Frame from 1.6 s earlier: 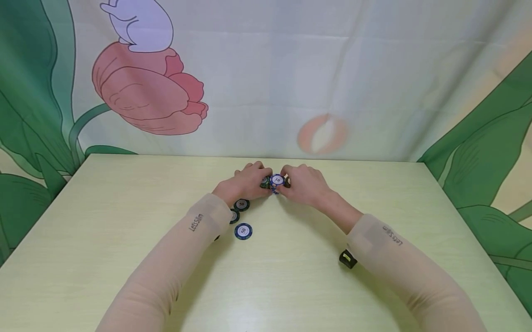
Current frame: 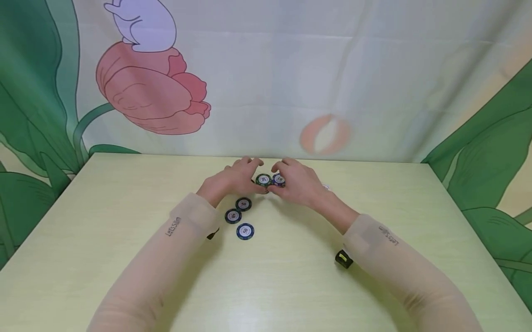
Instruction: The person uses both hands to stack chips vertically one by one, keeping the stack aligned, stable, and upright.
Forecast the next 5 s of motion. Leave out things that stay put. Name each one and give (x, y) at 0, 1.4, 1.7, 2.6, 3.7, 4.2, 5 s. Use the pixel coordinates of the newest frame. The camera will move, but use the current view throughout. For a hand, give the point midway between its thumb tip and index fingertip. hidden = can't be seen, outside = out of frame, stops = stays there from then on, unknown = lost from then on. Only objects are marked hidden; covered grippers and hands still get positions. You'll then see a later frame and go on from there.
dark blue poker chip: (244, 204) (244, 204) (244, 204) (246, 204) (245, 187) (245, 185) (247, 183)
left hand: (258, 175) (241, 185) (241, 184) (242, 203) (240, 189) (241, 183) (242, 184)
right hand: (265, 179) (249, 183) stops

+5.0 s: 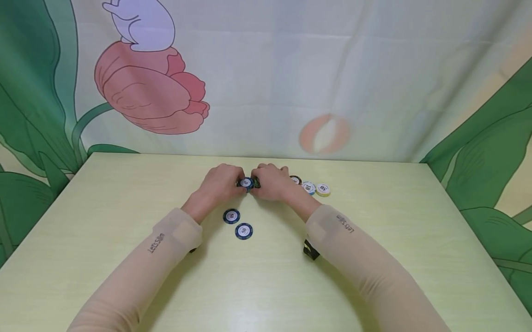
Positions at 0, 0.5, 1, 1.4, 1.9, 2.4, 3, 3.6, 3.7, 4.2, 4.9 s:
dark blue poker chip: (231, 216) (231, 216) (232, 216) (236, 207) (235, 205) (237, 202) (240, 187) (244, 184) stops
left hand: (241, 184) (238, 187) (231, 207) (234, 201) (232, 203) (231, 202) (236, 189) (240, 183) stops

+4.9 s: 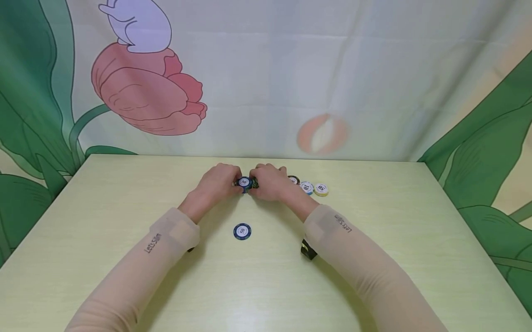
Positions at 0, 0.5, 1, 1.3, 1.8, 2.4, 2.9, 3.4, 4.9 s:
dark blue poker chip: (242, 231) (242, 231) (241, 232) (241, 222) (240, 208) (241, 207) (241, 204) (240, 189) (244, 182)
left hand: (238, 183) (235, 188) (235, 217) (235, 212) (236, 201) (238, 206) (235, 203) (237, 189) (238, 183)

